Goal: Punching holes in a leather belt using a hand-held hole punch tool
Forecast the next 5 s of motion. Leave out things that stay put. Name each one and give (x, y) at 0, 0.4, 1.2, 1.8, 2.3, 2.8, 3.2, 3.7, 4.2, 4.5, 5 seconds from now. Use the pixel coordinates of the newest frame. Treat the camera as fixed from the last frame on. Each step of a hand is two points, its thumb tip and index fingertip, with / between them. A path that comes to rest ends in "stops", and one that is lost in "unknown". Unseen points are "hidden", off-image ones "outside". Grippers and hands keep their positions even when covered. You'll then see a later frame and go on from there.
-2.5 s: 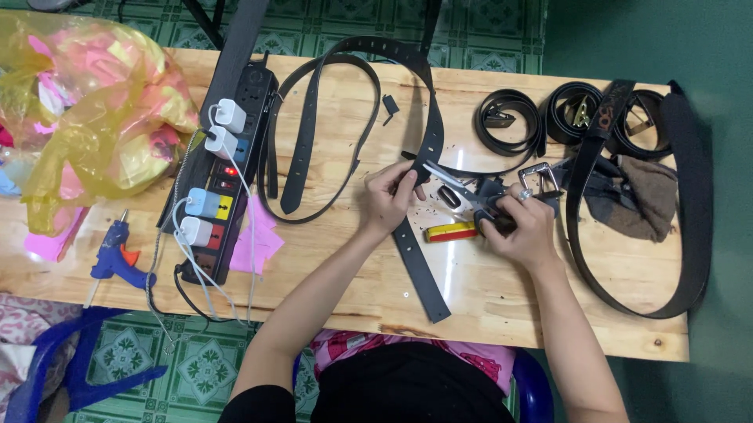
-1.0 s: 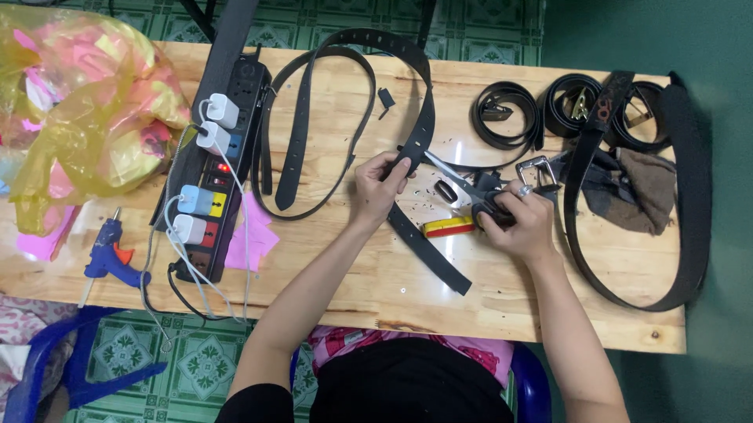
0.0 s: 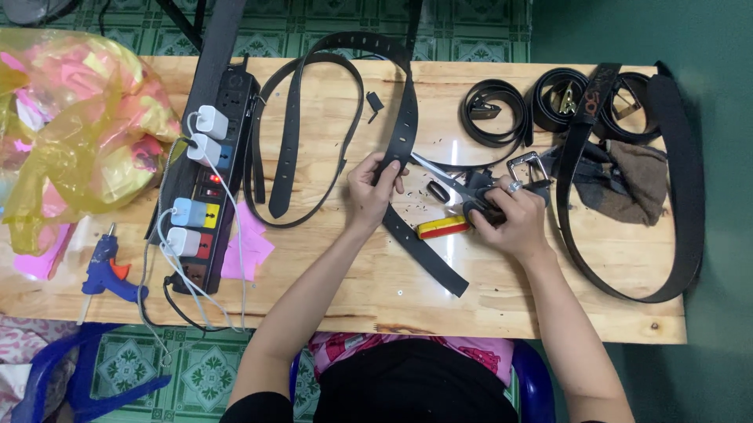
black leather belt strap with punched holes: (406, 125) (414, 124) (412, 122) (410, 122) (413, 123) (414, 125) (412, 125) (415, 127) (420, 127) (425, 130) (426, 129)
left hand: (398, 161)/(403, 162) (403, 161)/(408, 161) (404, 163)/(408, 158) (403, 161)/(406, 167) (402, 161)/(407, 160) (406, 164)/(411, 159) (402, 164)/(411, 169) (404, 165)/(414, 168) (407, 168)/(415, 167) stops

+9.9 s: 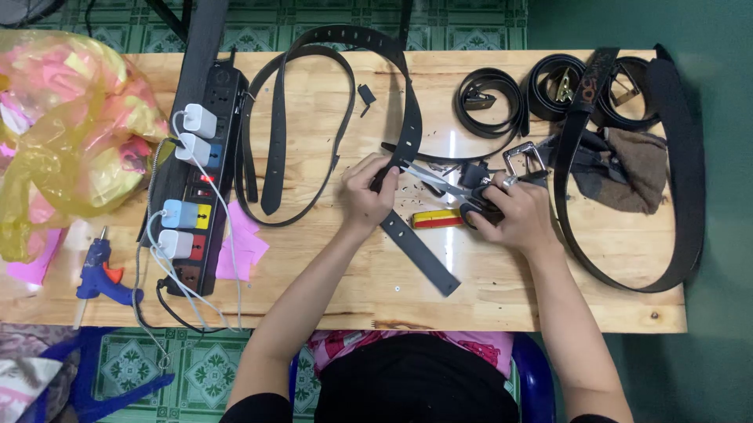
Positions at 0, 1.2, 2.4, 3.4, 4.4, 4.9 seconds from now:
black-handled scissors: (459, 194) (462, 195) (460, 195) (460, 188) (468, 177) (462, 187)
right hand: (466, 211)/(490, 203) (473, 211)/(493, 204) (466, 212)/(489, 203) (469, 208)/(490, 205) (473, 197)/(495, 198) (467, 202)/(490, 201)

